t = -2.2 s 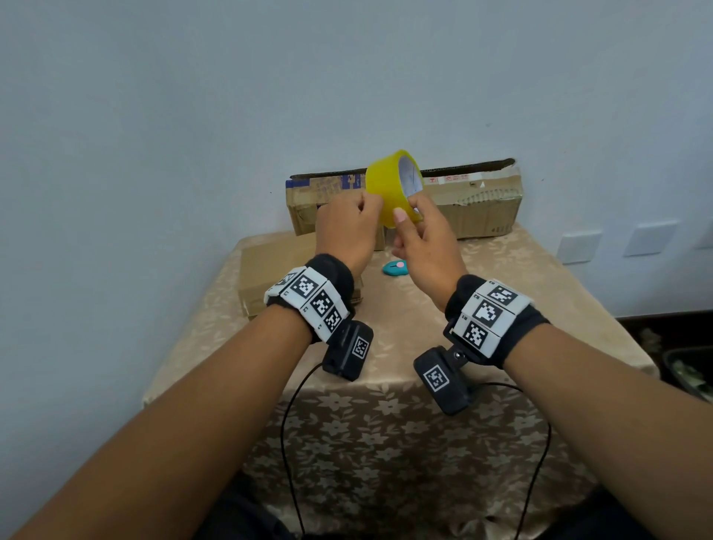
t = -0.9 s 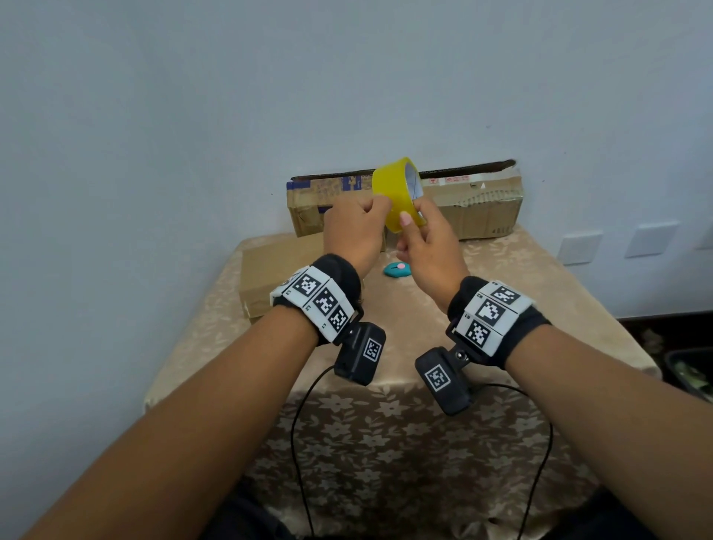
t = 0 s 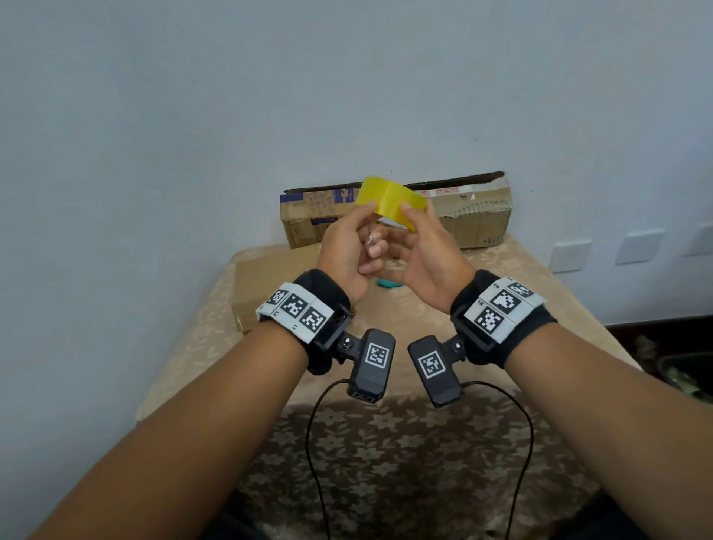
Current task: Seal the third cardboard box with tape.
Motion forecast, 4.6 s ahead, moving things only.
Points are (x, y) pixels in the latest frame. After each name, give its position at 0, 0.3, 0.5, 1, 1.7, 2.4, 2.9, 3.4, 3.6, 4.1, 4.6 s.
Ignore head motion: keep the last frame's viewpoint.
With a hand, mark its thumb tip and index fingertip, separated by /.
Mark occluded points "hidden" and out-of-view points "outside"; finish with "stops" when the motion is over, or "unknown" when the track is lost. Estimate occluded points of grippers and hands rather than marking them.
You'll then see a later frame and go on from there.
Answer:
left hand: (377, 204)/(376, 219) (378, 206)/(383, 224) (375, 210)/(378, 228) (373, 219)/(382, 231) (376, 212)/(383, 229) (390, 218)/(391, 231) (380, 218)/(382, 233) (377, 215)/(378, 231) (387, 216)/(389, 228) (370, 212)/(376, 216) (380, 211)/(386, 222)
right hand: (399, 209)/(409, 202) (399, 222)/(417, 191) (402, 224)/(422, 186) (405, 222)/(426, 181) (401, 201)/(428, 187) (412, 232)/(428, 192) (399, 218)/(413, 192) (400, 218)/(411, 192) (406, 225)/(417, 191) (393, 217)/(402, 183) (401, 230)/(413, 191)

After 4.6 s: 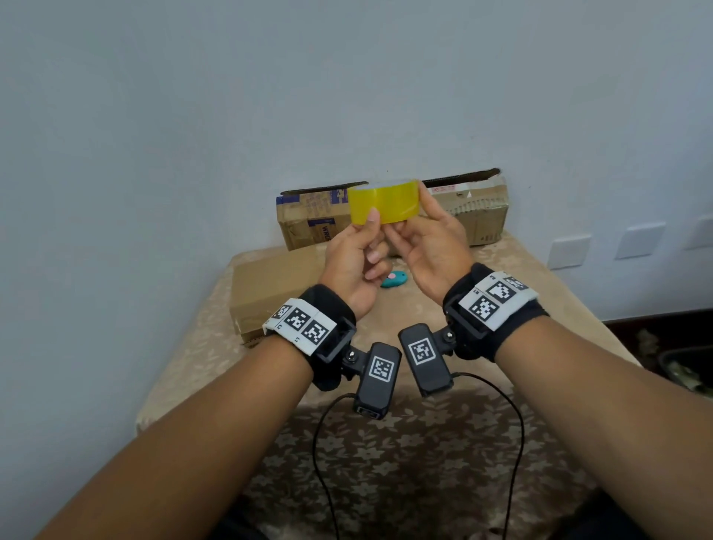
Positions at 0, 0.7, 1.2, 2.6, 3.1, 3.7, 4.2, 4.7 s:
yellow tape roll: (383, 203) (367, 201) (368, 197) (361, 214) (358, 225) (356, 216) (357, 231) (373, 235)
left hand: (376, 212)/(381, 222) (361, 206)/(356, 225) (373, 208)/(375, 209) (364, 215)/(356, 230) (356, 220)/(354, 233) (361, 218)/(356, 232) (337, 204)/(339, 221) (364, 205)/(364, 217)
right hand: (397, 230)/(408, 190) (384, 218)/(387, 213) (393, 218)/(394, 219) (387, 233)/(383, 231) (379, 237)/(375, 237) (373, 237)/(376, 237) (368, 228)/(369, 230) (388, 209)/(391, 206)

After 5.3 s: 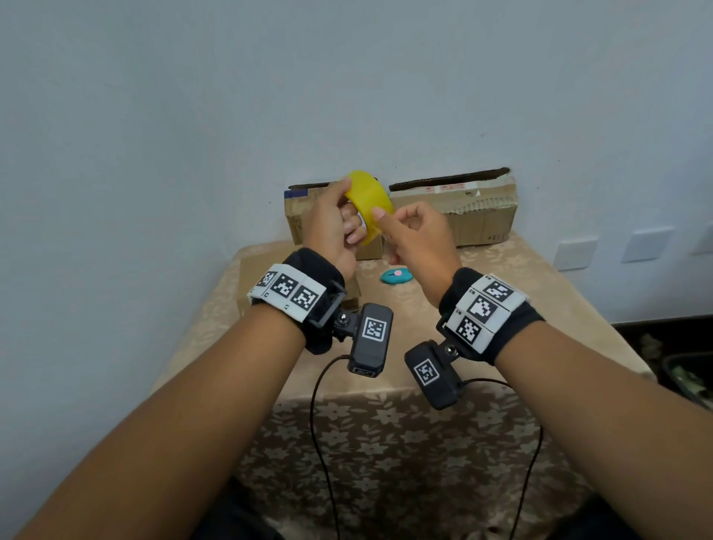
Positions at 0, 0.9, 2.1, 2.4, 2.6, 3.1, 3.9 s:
yellow tape roll: (365, 206) (350, 201) (382, 212) (403, 219) (427, 236) (440, 249) hidden
left hand: (352, 185)/(347, 200) (327, 179)/(324, 197) (373, 175)/(365, 192) (375, 182)/(384, 209) (375, 194)/(382, 210) (379, 232)/(392, 214) (375, 238)/(375, 221)
right hand: (375, 208)/(390, 221) (384, 240)/(383, 244) (408, 198)/(387, 208) (424, 203)/(411, 208) (441, 218)/(432, 222) (445, 231)/(445, 235) (381, 241)/(379, 237)

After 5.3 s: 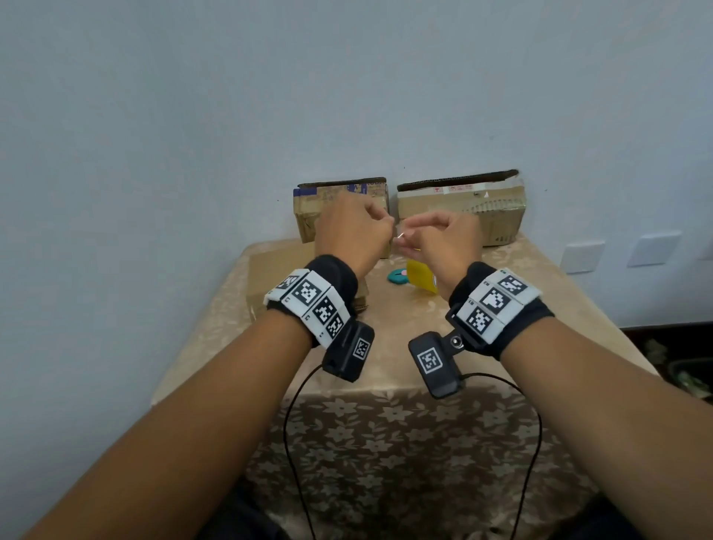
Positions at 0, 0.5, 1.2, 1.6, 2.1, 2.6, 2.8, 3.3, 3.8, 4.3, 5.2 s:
strip of clear tape: (397, 236) (406, 240) hidden hidden hidden hidden (351, 239) (340, 241) (337, 245) (337, 250) (349, 218)
left hand: (392, 218)/(394, 224) (404, 240)/(407, 239) (398, 280)/(397, 278) (404, 271)/(377, 294) (395, 287)/(385, 288) (359, 233)/(359, 243) (333, 224)/(330, 238) (323, 257)/(325, 248) (328, 271)/(323, 256) (329, 273)/(323, 261) (323, 295)/(315, 245)
right hand: (407, 240)/(404, 230) (415, 224)/(416, 209) (416, 230)/(407, 219) (411, 233)/(399, 220) (403, 237)/(394, 223) (389, 244)/(381, 233) (375, 247)/(364, 235) (359, 235)/(358, 239) (359, 235)/(357, 226) (341, 235)/(346, 238) (345, 225)/(356, 205)

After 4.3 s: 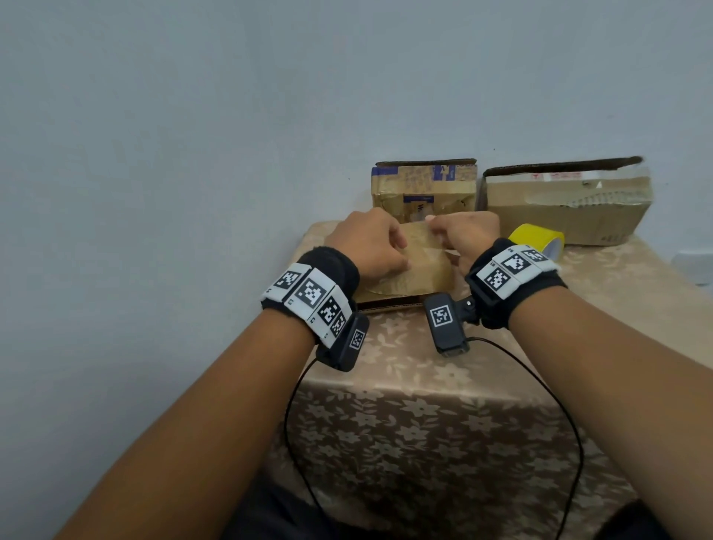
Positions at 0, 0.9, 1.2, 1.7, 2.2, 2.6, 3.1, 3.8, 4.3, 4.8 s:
plain brown cardboard box: (397, 266) (384, 258) (384, 258) (393, 240) (387, 238) (386, 234) (382, 235) (381, 238) (388, 238) (388, 238)
strip of clear tape: (421, 236) (442, 201) (441, 210) (455, 162) (469, 175) (499, 113) (478, 148) (471, 151) (463, 156) (432, 176)
left hand: (414, 261)/(407, 247) (405, 284)/(397, 229) (397, 312)/(388, 232) (391, 246)/(385, 203) (401, 243)/(385, 193) (394, 230)/(398, 194) (400, 233)/(412, 187) (423, 221)/(419, 197) (428, 186)/(418, 201) (394, 173)/(392, 178)
right hand: (424, 220)/(429, 224) (437, 210)/(452, 188) (438, 217)/(450, 195) (443, 199)/(465, 165) (463, 180)/(491, 149) (466, 157)/(506, 115) (454, 175)/(484, 144) (455, 176)/(479, 156) (449, 181)/(473, 159) (460, 176)/(486, 171)

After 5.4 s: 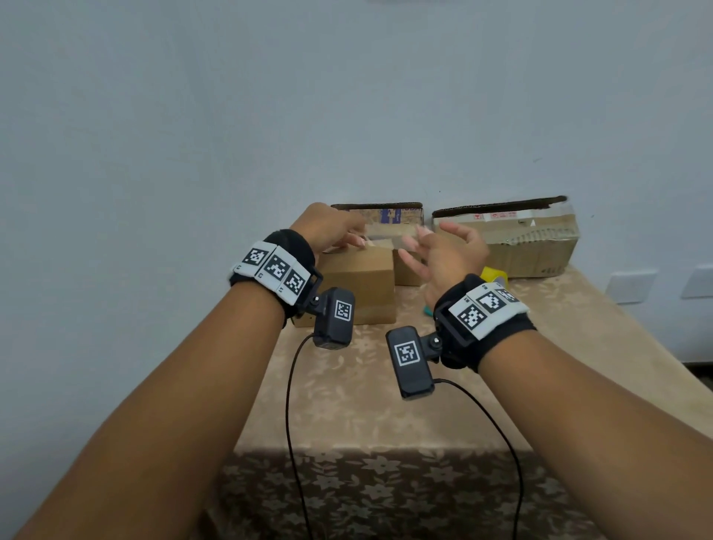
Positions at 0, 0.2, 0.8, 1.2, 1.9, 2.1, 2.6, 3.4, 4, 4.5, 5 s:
yellow tape roll: (489, 283) (489, 283) (489, 283) (489, 283) (489, 283) (489, 283) (489, 283) (489, 283) (489, 283) (489, 283) (486, 299)
plain brown cardboard box: (343, 285) (343, 285) (343, 285) (343, 285) (343, 285) (343, 285) (343, 285) (339, 285) (339, 282) (347, 332) (347, 332)
strip of clear tape: (390, 234) (390, 234) (384, 233) (384, 242) (381, 248) (381, 251) (382, 255) hidden hidden hidden hidden
left hand: (363, 227)/(361, 231) (366, 230)/(359, 232) (352, 232)/(352, 235) (359, 245)/(352, 245) (348, 249)/(337, 240) (352, 241)/(343, 246) (380, 245)/(349, 247) (349, 243)/(361, 233) (336, 239)/(353, 225) (398, 231)/(407, 224) (439, 274)/(441, 272)
right hand: (421, 237)/(440, 225) (421, 243)/(439, 232) (411, 240)/(429, 229) (411, 250)/(428, 240) (407, 261)/(421, 250) (403, 266)/(416, 255) (398, 275)/(404, 263) (373, 260)/(374, 244) (386, 241)/(380, 234) (488, 226)/(477, 221) (485, 255)/(492, 264)

